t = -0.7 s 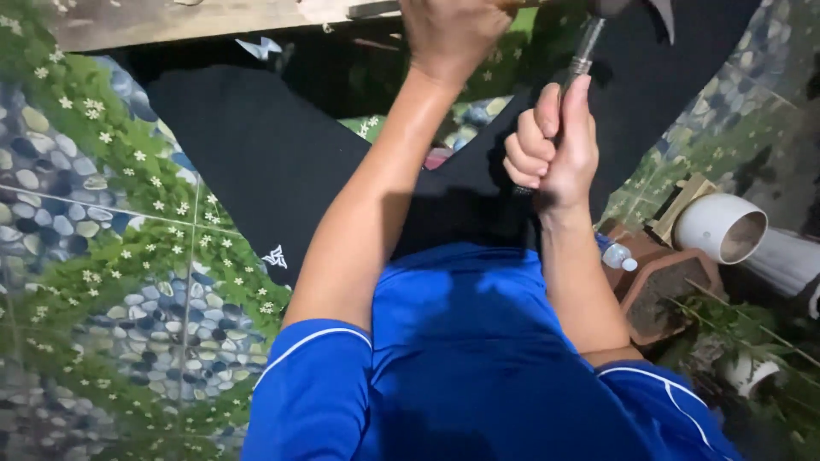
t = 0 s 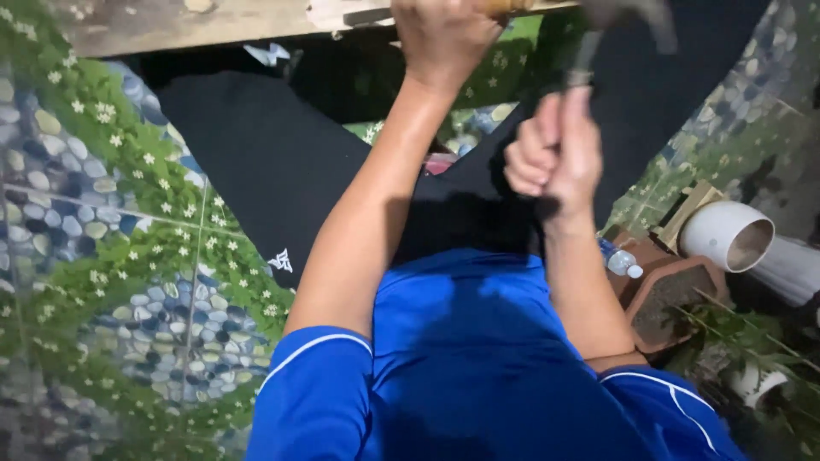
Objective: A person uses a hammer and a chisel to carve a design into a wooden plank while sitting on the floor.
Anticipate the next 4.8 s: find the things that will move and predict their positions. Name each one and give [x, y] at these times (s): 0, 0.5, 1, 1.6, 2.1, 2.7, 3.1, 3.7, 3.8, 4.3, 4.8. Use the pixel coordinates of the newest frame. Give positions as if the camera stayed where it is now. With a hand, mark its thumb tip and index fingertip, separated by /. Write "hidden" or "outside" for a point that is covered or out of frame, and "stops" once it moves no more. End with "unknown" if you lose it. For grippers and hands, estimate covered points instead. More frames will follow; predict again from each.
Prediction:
claw hammer: [583, 61] [582, 50] [557, 94] [662, 99] outside outside outside outside outside [547, 5] [694, 48]
wood-handled chisel: hidden [445, 37] [323, 250] [323, 212] [297, 111] [270, 180] [309, 171] [277, 171] [281, 170] [437, 61] outside
long wooden plank with carving: [301, 15] [301, 15] [301, 15] [301, 15] [301, 15] outside outside outside stops
right hand: [590, 87]/[554, 132] [581, 75]/[551, 124] [530, 121]/[532, 153] [614, 124]/[610, 159] [473, 29]/outside [413, 24]/outside [415, 32]/outside [345, 38]/outside [348, 34]/outside [514, 44]/[520, 82] [654, 80]/[627, 150]

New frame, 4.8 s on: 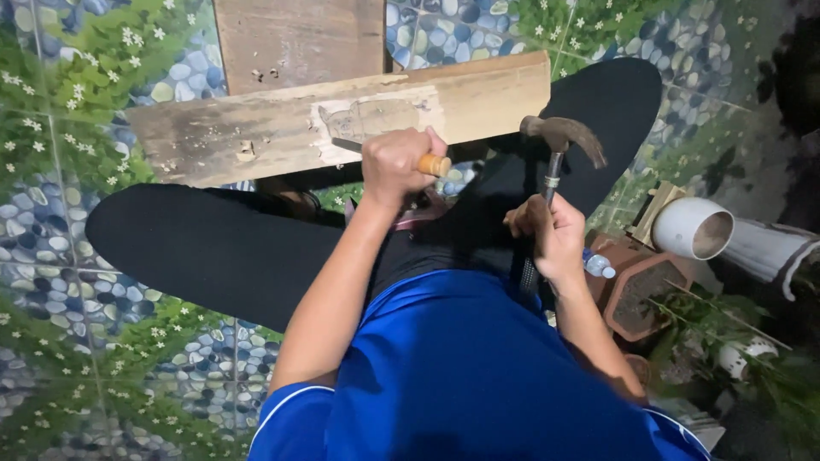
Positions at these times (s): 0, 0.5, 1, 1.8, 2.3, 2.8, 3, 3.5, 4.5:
claw hammer: [553, 173] [536, 164] [528, 157] [531, 168] [464, 173] [514, 150] [493, 153] [538, 150] [504, 144]
wood-handled chisel: [395, 156] [377, 156] [394, 153] [382, 150] [375, 137] [366, 136] [368, 143] [381, 133] [387, 126]
left hand: [425, 132]/[420, 164] [410, 123]/[406, 156] [441, 122]/[423, 156] [428, 114]/[414, 148] [422, 96]/[408, 134] [407, 94]/[397, 130] [412, 106]/[406, 133] [425, 92]/[411, 130] [437, 88]/[418, 128]
right hand: [533, 194]/[527, 234] [535, 186]/[520, 225] [530, 179]/[512, 215] [525, 193]/[503, 232] [465, 201]/[474, 226] [481, 201]/[489, 217] [489, 177]/[485, 216] [533, 176]/[515, 212] [505, 167]/[496, 209]

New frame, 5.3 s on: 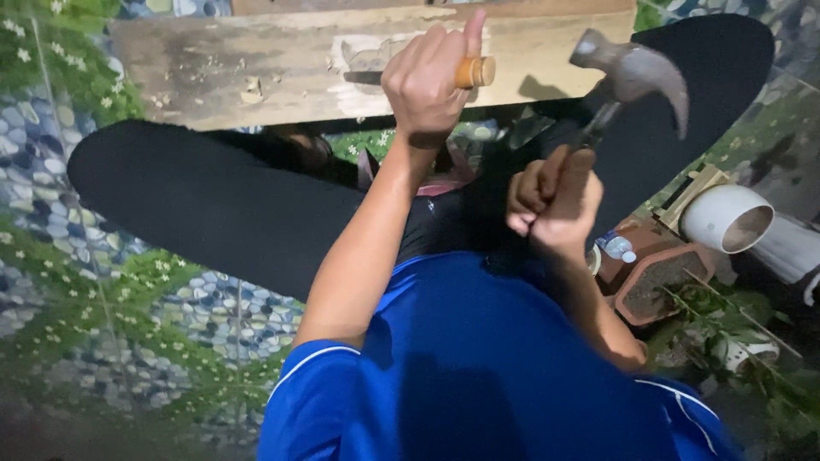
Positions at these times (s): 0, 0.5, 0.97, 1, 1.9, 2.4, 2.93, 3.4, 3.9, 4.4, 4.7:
claw hammer: [600, 122] [563, 115] [533, 121] [533, 120] [532, 115] [566, 115] [578, 115] [553, 123] [570, 123] [537, 124] [525, 123]
left hand: [484, 20]/[453, 74] [482, 22]/[449, 76] [491, 29]/[457, 72] [487, 23]/[454, 73] [471, 43]/[445, 64] [500, 30]/[466, 76] [495, 24]/[460, 76] [495, 26]/[461, 76] [498, 37]/[461, 75] [496, 23]/[456, 76] [479, 39]/[447, 72]
right hand: [578, 155]/[545, 196] [549, 152]/[530, 192] [530, 154]/[515, 192] [522, 153]/[520, 191] [529, 135]/[515, 182] [561, 139]/[536, 185] [572, 144]/[543, 187] [546, 157]/[522, 196] [551, 155]/[527, 195] [528, 158]/[510, 199] [507, 163]/[503, 197]

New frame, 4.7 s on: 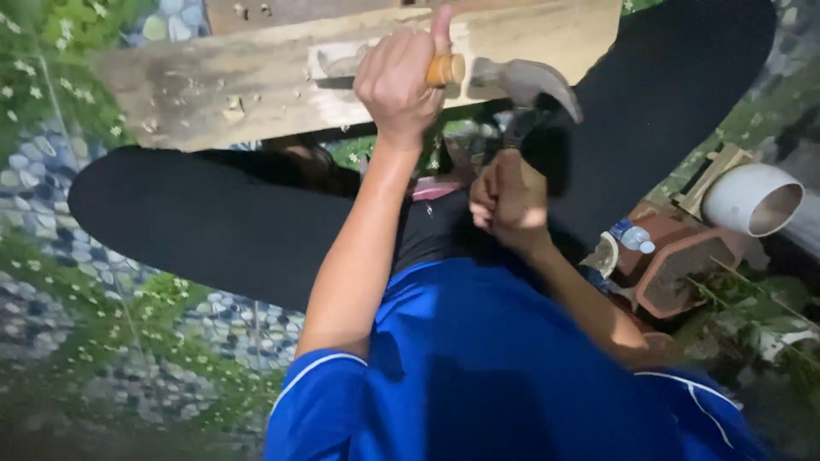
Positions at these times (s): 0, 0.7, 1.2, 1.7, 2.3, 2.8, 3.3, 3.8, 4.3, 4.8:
claw hammer: [518, 122] [560, 118] [550, 112] [525, 119] [560, 115] [579, 117] [508, 109] [530, 102] [543, 108] [518, 105]
wood-handled chisel: [395, 76] [370, 80] [397, 87] [402, 80] [404, 80] [399, 83] [383, 82] [392, 73] [405, 75] [397, 80]
left hand: [451, 41]/[424, 76] [412, 55]/[405, 63] [467, 48]/[435, 85] [455, 65]/[447, 72] [449, 88]/[440, 59] [455, 64]/[440, 59] [435, 46]/[418, 68] [424, 67]/[423, 70] [453, 58]/[447, 73] [438, 66]/[438, 64]
right hand: [502, 164]/[500, 199] [532, 149]/[511, 187] [537, 146]/[515, 185] [519, 156]/[500, 193] [525, 156]/[503, 195] [550, 154]/[519, 189] [506, 149]/[490, 186] [520, 138]/[500, 180] [534, 140]/[511, 180] [521, 133]/[501, 176]

